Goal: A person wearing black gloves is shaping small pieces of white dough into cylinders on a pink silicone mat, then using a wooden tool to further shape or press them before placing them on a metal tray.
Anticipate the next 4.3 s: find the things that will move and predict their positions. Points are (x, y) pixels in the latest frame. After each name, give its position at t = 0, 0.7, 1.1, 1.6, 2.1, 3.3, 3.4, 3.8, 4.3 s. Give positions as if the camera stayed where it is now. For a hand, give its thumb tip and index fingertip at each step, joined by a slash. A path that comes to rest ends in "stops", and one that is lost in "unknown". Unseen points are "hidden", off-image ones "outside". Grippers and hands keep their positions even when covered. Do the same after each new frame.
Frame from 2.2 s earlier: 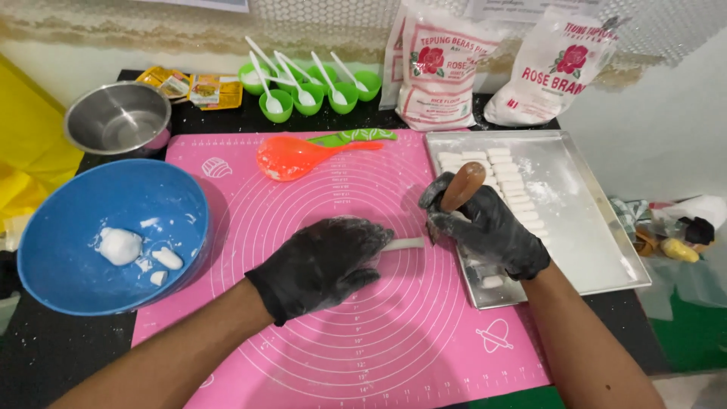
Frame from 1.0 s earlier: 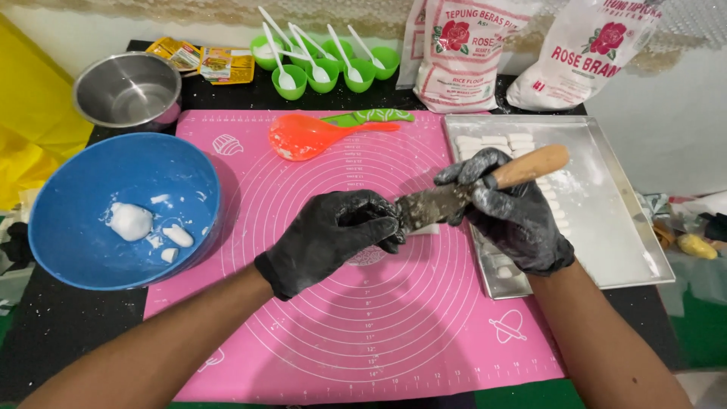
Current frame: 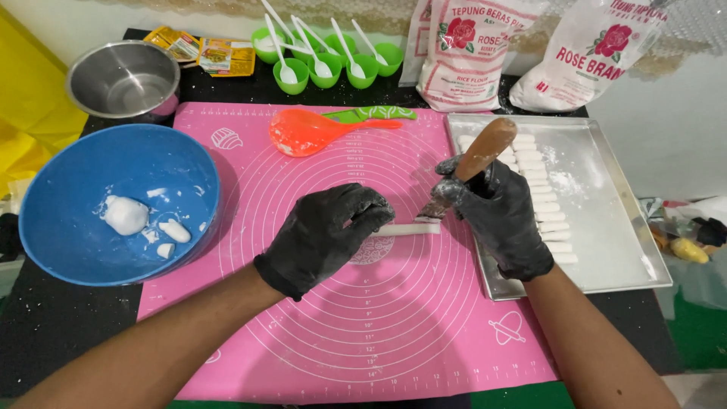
wooden-handled metal scraper: (461, 176) (455, 180) (451, 187) (445, 197) (462, 191) (451, 202) stops
left hand: (386, 208)/(379, 213) (391, 216)/(382, 219) (390, 221)/(389, 215) (390, 222)/(386, 217) (390, 223)/(387, 217) (392, 254)/(402, 226) (392, 254)/(403, 227) (391, 256)/(403, 227) (386, 262)/(402, 231)
right hand: (442, 184)/(450, 172) (435, 192)/(445, 174) (437, 199)/(445, 182) (431, 202)/(438, 192) (429, 194)/(428, 192) (420, 211)/(415, 191) (420, 211)/(415, 193) (413, 217)/(415, 189) (417, 220)/(415, 193)

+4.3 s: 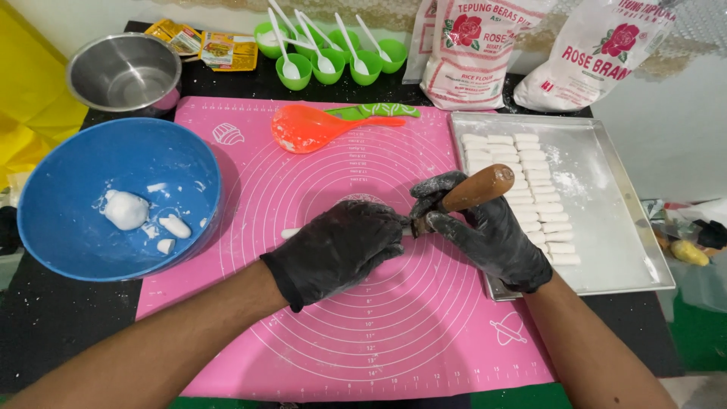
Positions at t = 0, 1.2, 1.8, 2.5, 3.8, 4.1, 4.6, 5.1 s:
wooden-handled metal scraper: (451, 202) (452, 203) (448, 205) (438, 201) (466, 159) (456, 157) (448, 166) (447, 172)
tiny white dough scrap: hidden hidden hidden hidden (405, 228) (403, 228) (404, 227) (335, 219)
left hand: (388, 258)/(404, 227) (400, 249)/(398, 233) (401, 248)/(404, 224) (398, 248)/(402, 231) (407, 249)/(406, 232) (397, 247)/(390, 241) (403, 251)/(387, 244) (397, 235)/(402, 218)
right hand: (420, 216)/(418, 188) (431, 218)/(421, 191) (417, 219)/(414, 199) (411, 218)/(412, 189) (441, 167)/(455, 165) (436, 169)/(444, 159) (428, 175)/(436, 164) (429, 182)/(436, 174)

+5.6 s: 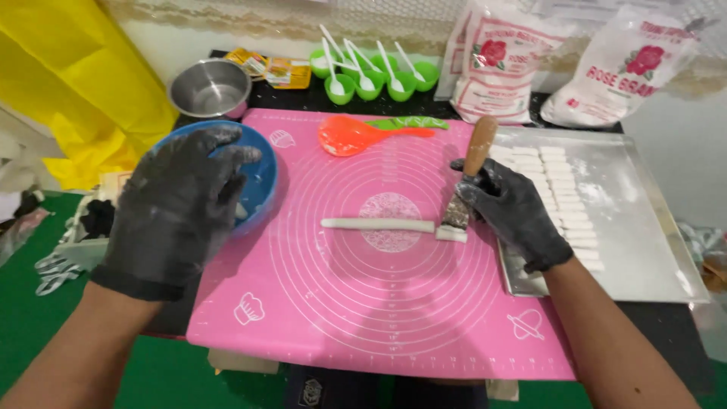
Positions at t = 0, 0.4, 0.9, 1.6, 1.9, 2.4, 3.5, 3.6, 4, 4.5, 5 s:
wooden-handled metal scraper: (468, 180) (470, 182) (468, 190) (493, 167) (500, 165) (502, 165) (503, 164) (486, 176) (463, 194) (455, 200) (455, 200)
short white dough cylinder: (451, 236) (451, 236) (451, 236) (455, 222) (433, 200) (432, 196) (419, 181) stops
tiny white dough scrap: (291, 198) (225, 184) stops
left hand: (249, 180)/(261, 158) (448, 253)/(449, 220) (443, 261)/(442, 235) (455, 219)/(452, 182) (444, 206)/(441, 183) (440, 205)/(441, 189) (423, 180)/(424, 172) (415, 176)/(419, 166) (408, 181)/(415, 157) (406, 173)/(413, 157) (412, 178)/(418, 162)
right hand: (463, 188)/(455, 166) (451, 196)/(458, 179) (454, 201)/(458, 194) (474, 173)/(476, 164) (468, 169)/(478, 162) (468, 167)/(482, 163) (485, 166)/(490, 161) (469, 175)/(473, 163) (458, 201)/(469, 175) (455, 205)/(460, 179) (433, 206)/(444, 171)

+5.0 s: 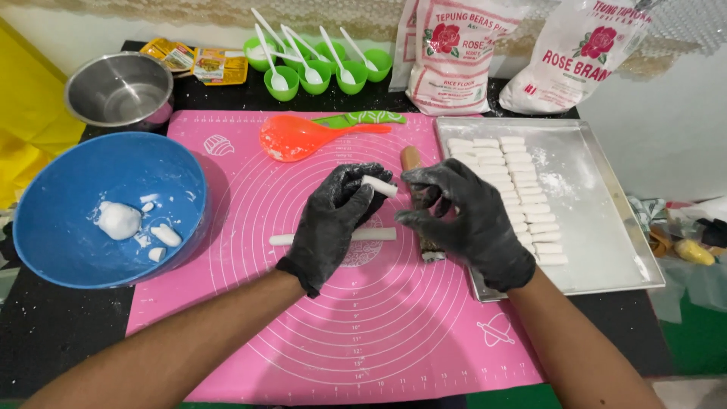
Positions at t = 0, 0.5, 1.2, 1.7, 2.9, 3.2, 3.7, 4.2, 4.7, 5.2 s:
short white dough cylinder: (379, 186) (392, 192) (398, 198) (402, 203) (399, 198) (409, 203) (415, 204) (408, 200) (449, 176) (549, 140)
left hand: (373, 184)/(378, 165) (383, 191)/(390, 166) (381, 194)/(389, 169) (381, 199)/(390, 175) (385, 196)/(396, 171) (392, 199)/(398, 174) (397, 203)/(403, 184) (389, 198)/(395, 177) (393, 208)/(399, 182) (407, 216)/(402, 198)
right hand: (398, 214)/(408, 175) (400, 208)/(408, 187) (397, 211)/(402, 183) (394, 218)/(400, 187) (399, 208)/(403, 177) (403, 214)/(408, 185) (403, 213)/(409, 190) (400, 210)/(406, 183) (437, 184)/(442, 163) (540, 151)/(546, 134)

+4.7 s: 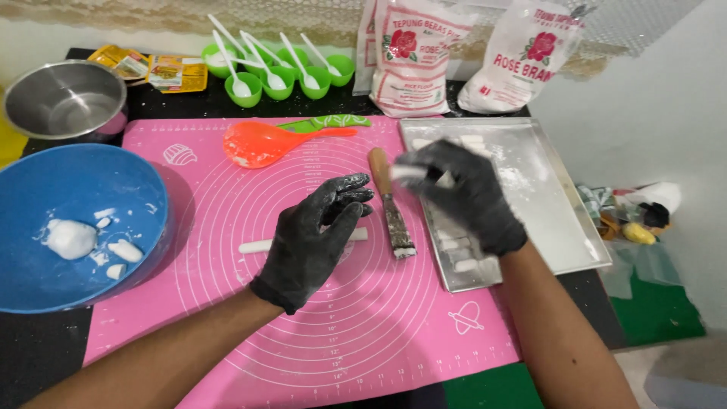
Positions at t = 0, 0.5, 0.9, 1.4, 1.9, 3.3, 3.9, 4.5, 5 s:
wooden-handled metal scraper: (390, 202) (390, 202) (390, 202) (390, 202) (390, 202) (387, 158) (365, 158) (369, 166) (368, 167)
short white dough cylinder: (409, 173) (502, 136) (495, 137) (493, 140) (493, 140) (486, 143) stops
left hand: (358, 207)/(362, 181) (372, 213)/(366, 197) (369, 216)/(371, 202) (368, 223)/(372, 206) (367, 222)/(374, 206) (335, 221)/(329, 215) (334, 215)/(322, 220) (330, 234)/(328, 224) (333, 233)/(327, 225)
right hand: (400, 182)/(403, 161) (495, 147)/(500, 131) (482, 149)/(488, 130) (483, 150)/(488, 132) (496, 142)/(491, 125) (380, 149)/(382, 144) (345, 193)/(353, 170) (353, 197)/(361, 176) (352, 199)/(358, 177)

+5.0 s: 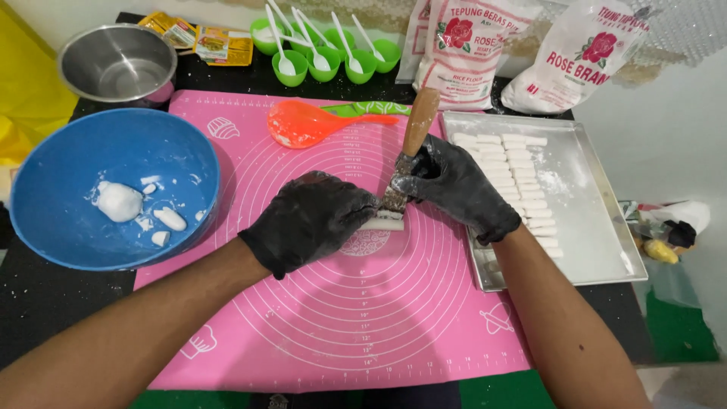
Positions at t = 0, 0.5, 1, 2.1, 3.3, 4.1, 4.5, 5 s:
wooden-handled metal scraper: (408, 155) (391, 164) (408, 150) (439, 132) (402, 182) (398, 190) (395, 195) (389, 202)
left hand: (372, 218)/(366, 209) (369, 204)/(356, 204) (371, 203)/(360, 201) (376, 237)/(373, 216) (371, 231)/(365, 213) (371, 232)/(362, 215) (372, 232)/(359, 218) (368, 226)/(355, 216)
right hand: (390, 186)/(399, 164) (379, 189)/(389, 167) (395, 174)/(405, 152) (409, 146)/(417, 129) (378, 195)/(384, 182) (372, 205)/(376, 193) (368, 209)/(373, 191) (363, 214)/(370, 189)

